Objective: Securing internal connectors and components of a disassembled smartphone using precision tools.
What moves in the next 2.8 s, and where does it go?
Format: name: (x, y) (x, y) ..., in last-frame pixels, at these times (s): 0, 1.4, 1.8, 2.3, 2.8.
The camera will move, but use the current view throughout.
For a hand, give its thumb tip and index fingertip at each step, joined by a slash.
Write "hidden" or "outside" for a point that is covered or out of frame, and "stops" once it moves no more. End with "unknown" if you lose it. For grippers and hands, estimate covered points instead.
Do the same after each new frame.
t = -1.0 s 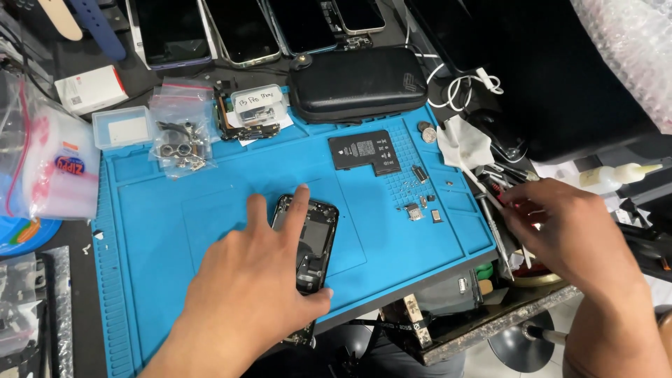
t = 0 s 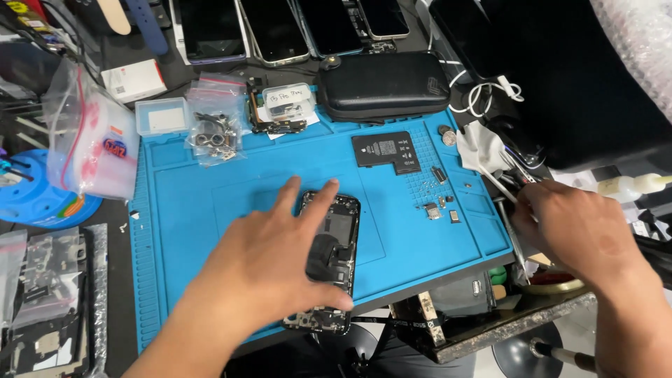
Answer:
opened smartphone chassis: (324, 262) (329, 248) (324, 256) (365, 245) (361, 254)
thin white pry stick: (502, 188) (508, 294) (359, 301) (442, 245) (376, 254)
left hand: (353, 304)/(333, 180) (264, 208)/(285, 202) (264, 223)/(279, 197) (307, 296)/(295, 200) (313, 306)/(313, 209)
right hand: (524, 208)/(536, 209) (482, 298)/(473, 302) (324, 328)/(348, 228) (418, 281)/(394, 208) (426, 263)/(371, 240)

